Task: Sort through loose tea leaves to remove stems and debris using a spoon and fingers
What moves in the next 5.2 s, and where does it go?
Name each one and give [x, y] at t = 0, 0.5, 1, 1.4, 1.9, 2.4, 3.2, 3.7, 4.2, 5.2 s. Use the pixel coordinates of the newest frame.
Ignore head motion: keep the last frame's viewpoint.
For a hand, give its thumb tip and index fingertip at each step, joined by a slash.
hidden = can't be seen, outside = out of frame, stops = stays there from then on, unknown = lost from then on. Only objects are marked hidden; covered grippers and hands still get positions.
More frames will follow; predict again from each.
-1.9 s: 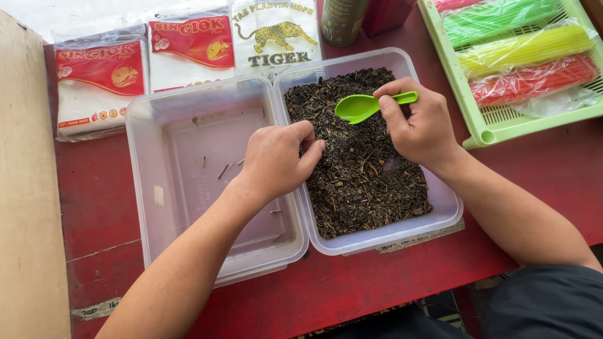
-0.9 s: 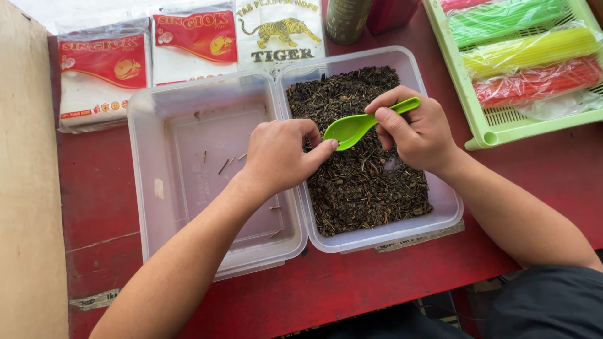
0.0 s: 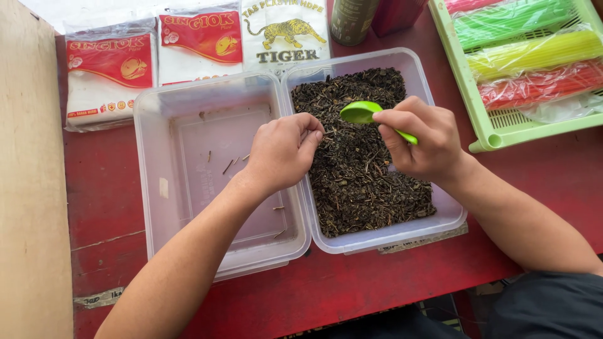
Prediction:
green plastic spoon: [373, 115] [372, 129] [374, 129] [372, 130] [372, 129] [374, 129] [375, 125] [378, 126] [387, 110] [383, 117]
thin dark tea stem: hidden [329, 135] [328, 136] [328, 137] [328, 136] [327, 133] [284, 141] [254, 146] hidden hidden
left hand: [318, 134]/[321, 136] [316, 137]/[318, 136] [316, 139]/[318, 136] [316, 138]/[319, 136] [318, 136]/[319, 135] [317, 131]/[319, 136] [295, 131]/[292, 142] [242, 140]/[238, 156] [293, 144]/[279, 144] [317, 138]/[306, 143]
right hand: [381, 125]/[375, 118] [385, 140]/[376, 131] [392, 143]/[380, 131] [390, 143]/[377, 132] [386, 141]/[376, 131] [390, 142]/[381, 132] [392, 133]/[384, 124] [391, 127]/[385, 123] [400, 109]/[392, 105] [389, 120]/[387, 117]

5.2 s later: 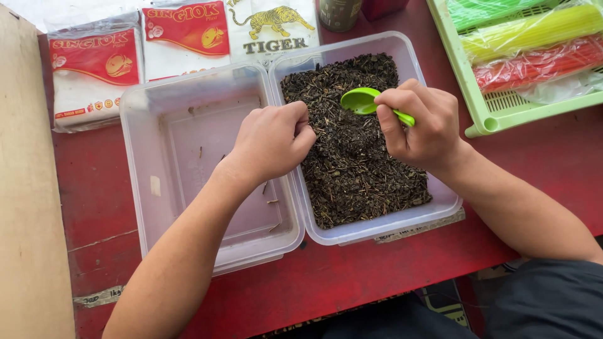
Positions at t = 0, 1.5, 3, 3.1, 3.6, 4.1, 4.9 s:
green plastic spoon: [371, 103] [364, 89] [374, 81] [380, 86] [379, 92] [375, 95] [365, 108]
thin dark tea stem: hidden hidden hidden hidden hidden [285, 124] [275, 107]
left hand: [306, 128]/[295, 133] [310, 125]/[301, 129] [333, 102]/[322, 107] [332, 99]/[321, 109] [313, 94]/[305, 108] [277, 120]/[277, 131] [263, 105]/[260, 123]
right hand: [377, 105]/[376, 102] [378, 89]/[369, 81] [395, 74]/[382, 70] [400, 75]/[387, 73] [395, 78]/[387, 79] [389, 85]/[381, 86] [372, 102]/[369, 100]

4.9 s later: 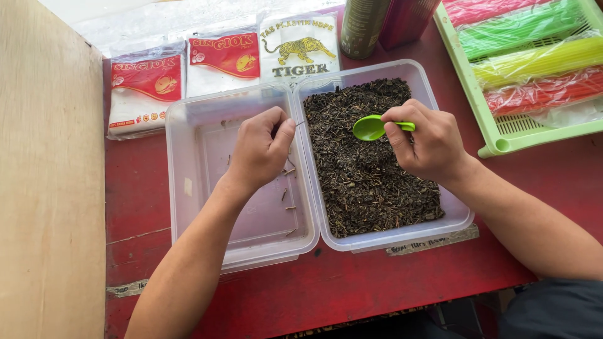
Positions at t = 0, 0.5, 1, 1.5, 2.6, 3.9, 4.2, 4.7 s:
green plastic spoon: [380, 127] [377, 128] [382, 123] [396, 113] [374, 126] [378, 136] stops
left hand: [288, 122]/[285, 138] [293, 128]/[281, 142] [291, 128]/[279, 139] [316, 149]/[302, 141] [312, 143]/[314, 134] [312, 142]/[314, 135] [342, 140]/[337, 131] [343, 156]/[346, 141]
right hand: [386, 121]/[383, 120] [385, 121]/[381, 121] [390, 116]/[387, 118] [406, 104]/[403, 107] [381, 124]/[378, 126] [384, 122]/[379, 128] [389, 117]/[384, 123] [385, 117]/[378, 121]

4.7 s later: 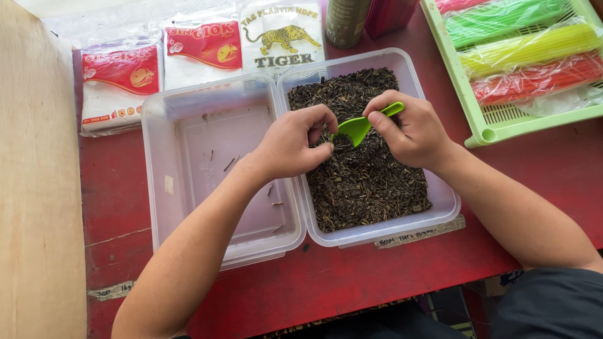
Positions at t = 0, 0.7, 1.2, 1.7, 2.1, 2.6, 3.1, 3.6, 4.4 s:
green plastic spoon: [366, 124] [366, 125] [366, 122] [368, 122] [369, 118] [370, 112] [362, 119] stops
left hand: [329, 148]/[332, 133] [334, 153]/[335, 147] [336, 145]/[336, 144] [336, 129]/[332, 132] [340, 135]/[329, 139] [333, 136]/[332, 133] [332, 126]/[333, 128] stops

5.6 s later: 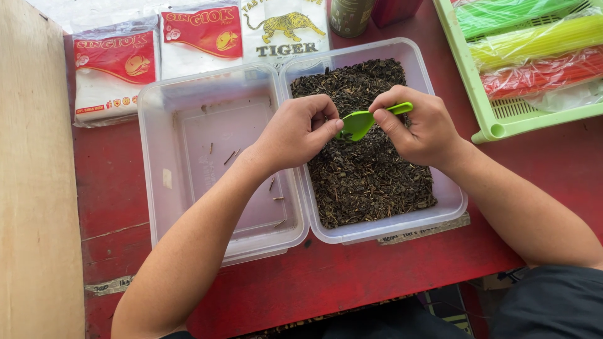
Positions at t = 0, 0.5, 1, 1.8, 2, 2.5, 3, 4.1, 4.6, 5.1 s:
green plastic spoon: [369, 120] [376, 113] [372, 116] [371, 114] [374, 118] [364, 136] [377, 111] [360, 112] [353, 83] [367, 101]
left hand: [339, 121]/[337, 125] [325, 131]/[317, 131] [254, 139]/[244, 149] [247, 152]/[238, 151] [273, 146]/[257, 149] [311, 127]/[297, 131] [304, 121]/[307, 107] [296, 124]/[298, 105] stops
right hand: [375, 105]/[370, 109] [381, 103]/[377, 106] [377, 105]/[375, 108] [377, 102]/[373, 107] [382, 104]/[377, 110] [366, 121]/[359, 123] [386, 99]/[380, 100] [380, 124]/[364, 113] [359, 97]/[350, 84] [380, 114]/[368, 100]

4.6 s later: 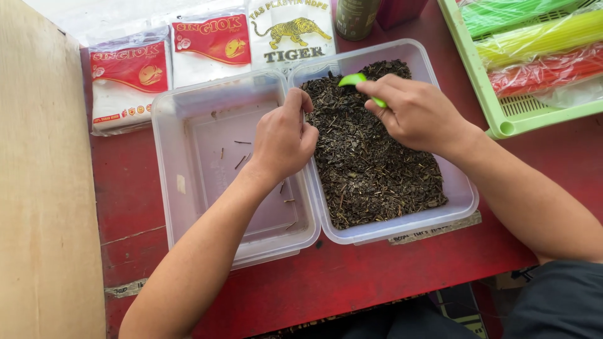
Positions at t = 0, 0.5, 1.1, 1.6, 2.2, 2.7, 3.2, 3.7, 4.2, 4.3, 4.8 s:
green plastic spoon: [361, 86] [376, 103] [371, 77] [355, 95] [386, 110] [402, 113] [404, 116] [403, 114] [398, 108] [388, 111] [376, 108]
short tea stem piece: hidden hidden hidden hidden hidden hidden hidden [379, 132] [369, 137] [363, 142] hidden
left hand: [305, 127]/[306, 109] [305, 127]/[307, 111] [303, 131]/[309, 120] [306, 128]/[310, 118] [307, 126]/[311, 118] [307, 128]/[311, 119] [307, 128]/[311, 120] [307, 128]/[311, 120] [310, 124]/[315, 122] [317, 120]/[313, 123] [347, 135]/[330, 141]
right hand: [367, 99]/[357, 87] [389, 115]/[376, 101] [383, 86]/[376, 75] [362, 93]/[353, 92] [394, 110]/[381, 106] [407, 103]/[409, 106] [412, 91]/[412, 103] [419, 81]/[411, 102] [414, 65]/[407, 92] [397, 68]/[391, 93] [389, 69]/[379, 91]

